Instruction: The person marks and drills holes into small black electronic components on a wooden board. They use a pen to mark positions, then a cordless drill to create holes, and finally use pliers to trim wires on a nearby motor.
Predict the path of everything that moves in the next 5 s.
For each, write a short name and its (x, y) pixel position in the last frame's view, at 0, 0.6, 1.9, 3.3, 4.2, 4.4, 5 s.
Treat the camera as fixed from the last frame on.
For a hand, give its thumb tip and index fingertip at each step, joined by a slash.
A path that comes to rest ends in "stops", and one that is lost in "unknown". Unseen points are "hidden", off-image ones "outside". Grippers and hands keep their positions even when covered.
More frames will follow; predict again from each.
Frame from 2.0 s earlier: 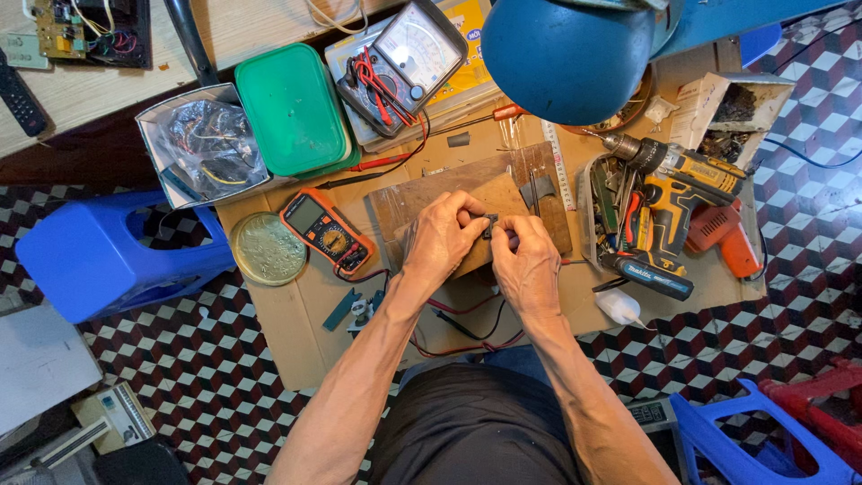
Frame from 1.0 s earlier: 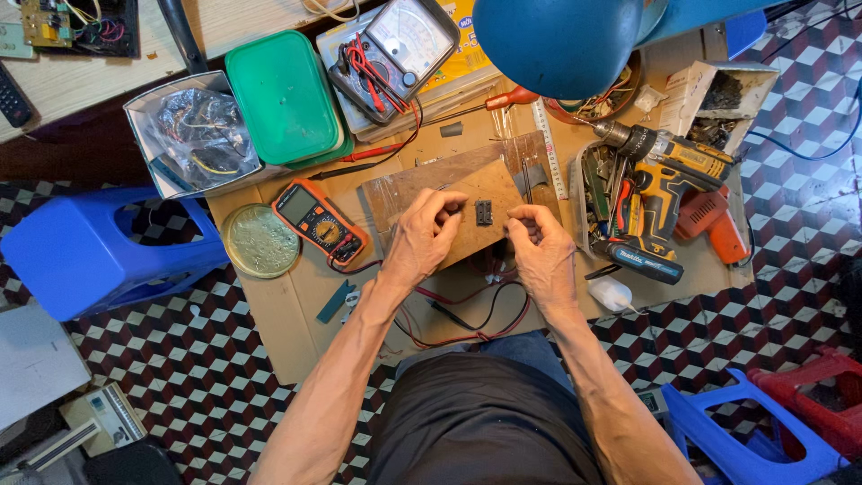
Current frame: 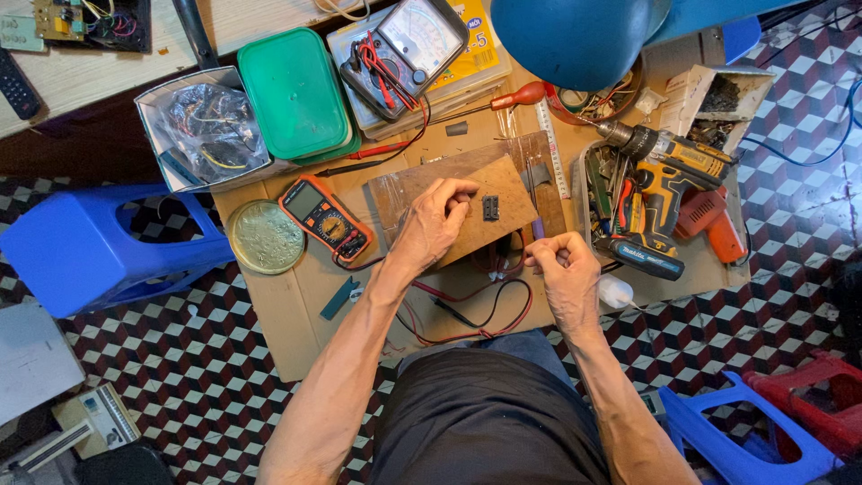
yellow and black cordless drill: (667, 171) (667, 171) (707, 207) (621, 273) (614, 269) stops
left hand: (464, 203)/(471, 188) (468, 203)/(472, 189) (490, 341)/(488, 319) (481, 237)/(491, 212) (486, 230)/(486, 198) stops
right hand: (539, 244)/(541, 251) (533, 249)/(536, 241) (663, 242)/(676, 232) (587, 300)/(591, 299) (578, 295)/(583, 288) stops

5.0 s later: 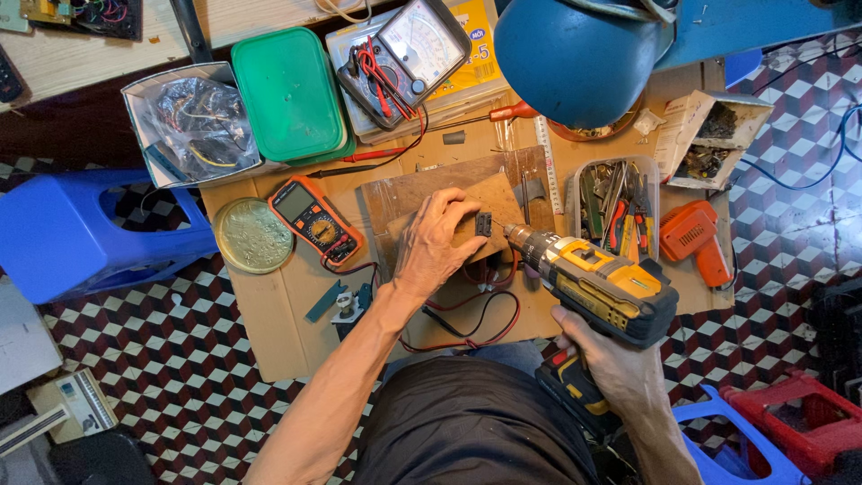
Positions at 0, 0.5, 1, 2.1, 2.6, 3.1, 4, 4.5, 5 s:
right hand: (560, 313)/(565, 306) (563, 309)/(568, 302) (559, 311)/(564, 304) (564, 309)/(567, 303) (566, 308)/(570, 306) (566, 308)/(569, 303) (562, 312)/(566, 309) (558, 308)/(566, 299) (548, 317)/(555, 286)

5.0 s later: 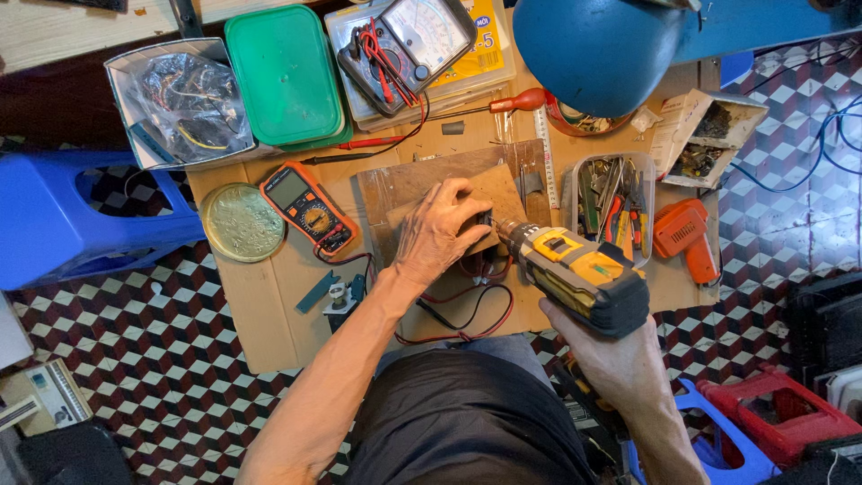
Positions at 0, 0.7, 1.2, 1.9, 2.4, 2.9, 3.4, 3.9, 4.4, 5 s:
yellow and black cordless drill: (579, 284) (574, 266) (582, 250) (580, 249) (574, 247) (573, 242) (577, 237) (576, 235) (583, 234) (584, 239)
small black electronic component: (485, 218) (490, 218) (496, 216) stops
left hand: (485, 234)/(485, 205) (492, 232)/(491, 206) (499, 230)/(495, 208) stops
right hand: (546, 310)/(553, 279) (541, 294)/(551, 259) (545, 279)/(547, 243) (550, 275)/(552, 238) (545, 274)/(541, 244) (545, 268)/(542, 241) (545, 265)/(541, 235) (544, 265)/(543, 231) (552, 267)/(554, 237) (552, 273)/(561, 241)

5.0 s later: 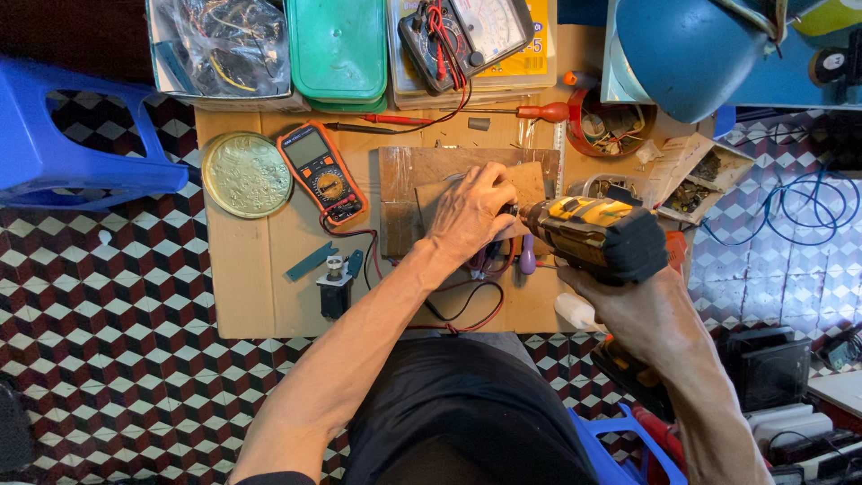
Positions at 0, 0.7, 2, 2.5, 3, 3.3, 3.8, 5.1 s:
yellow and black cordless drill: (598, 244) (609, 246) (608, 254) (604, 254) (617, 261) (617, 265) (618, 267) (630, 296)
small black electronic component: (509, 210) (508, 209) (498, 209) (499, 209) (500, 211) (498, 212) (464, 209) hidden
small flat dark gray plate: hidden hidden hidden hidden hidden hidden (502, 209) (509, 171)
left hand: (511, 223)/(505, 204) (509, 221)/(505, 203) (498, 224)/(499, 196) (499, 223)/(500, 197) (500, 225)/(502, 199) (498, 225)/(501, 201) (464, 226)/(467, 198) (499, 170)/(501, 164)
right hand: (564, 271)/(573, 244) (561, 271)/(572, 234) (566, 276)/(571, 271) (564, 278)/(569, 269) (574, 281)/(579, 284) (575, 283)/(581, 292) (575, 283)/(578, 287) (591, 296)/(590, 279)

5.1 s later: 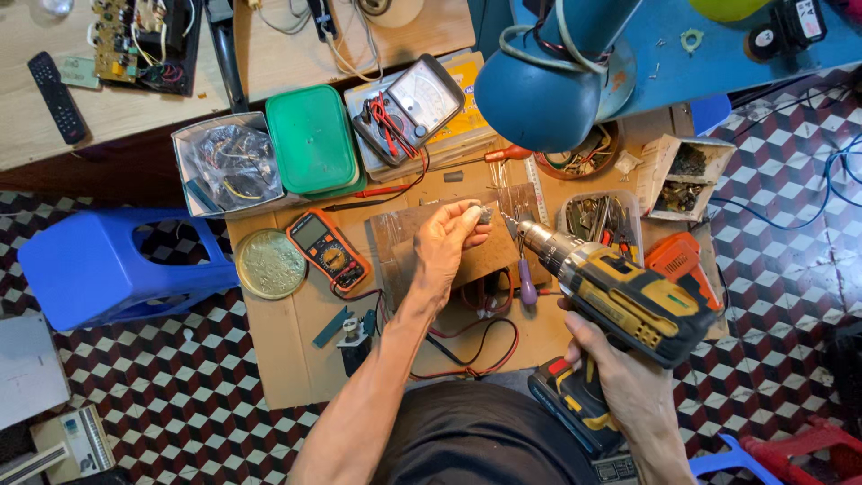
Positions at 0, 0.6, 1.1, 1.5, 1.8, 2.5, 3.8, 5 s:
yellow and black cordless drill: (614, 310) (624, 294) (624, 291) (615, 291) (614, 289) (600, 286) (594, 305) (618, 305)
small flat dark gray plate: (485, 213) (494, 190) (497, 192) (498, 196) (501, 199) (505, 201) (503, 223) (483, 248)
left hand: (475, 214)/(478, 208) (486, 200)/(488, 187) (490, 201)/(491, 187) (489, 206)/(492, 193) (492, 208)/(493, 195) (497, 206)/(493, 199) (497, 223)/(491, 214) (444, 268)/(437, 259)
right hand: (574, 317)/(574, 299) (574, 303)/(573, 290) (573, 299)/(572, 285) (564, 298)/(566, 291) (561, 297)/(566, 286) (549, 295)/(554, 282) (550, 321)/(556, 317) (576, 319)/(580, 308)

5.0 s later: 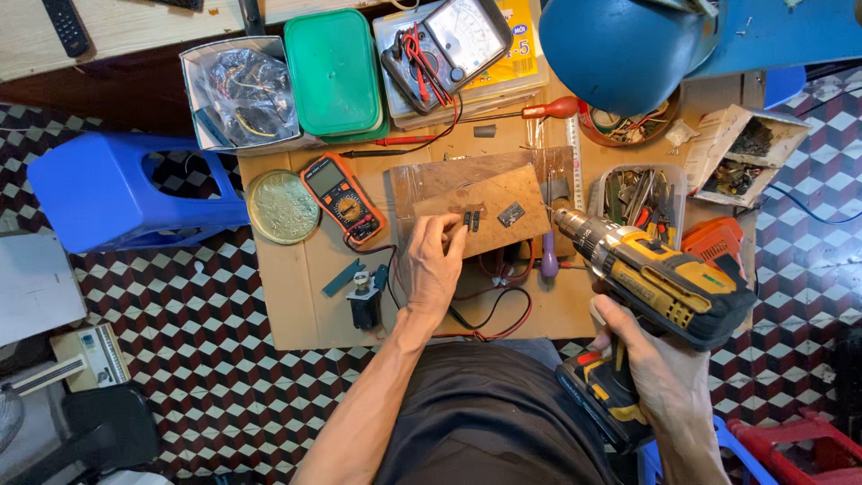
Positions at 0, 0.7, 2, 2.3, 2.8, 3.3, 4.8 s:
yellow and black cordless drill: (651, 291) (669, 327) (677, 247) (666, 246) (664, 251) (627, 252) (690, 243)
left hand: (464, 231)/(457, 220) (485, 222)/(483, 197) (485, 227)/(471, 210) (481, 230)/(470, 212) (481, 232)/(470, 213) (477, 230)/(469, 215) (479, 233)/(475, 218)
right hand: (603, 301)/(608, 289) (620, 337)/(628, 321) (637, 278)/(639, 262) (626, 276)/(625, 268) (622, 281)/(623, 274) (587, 280)/(585, 274) (649, 270)/(644, 254)

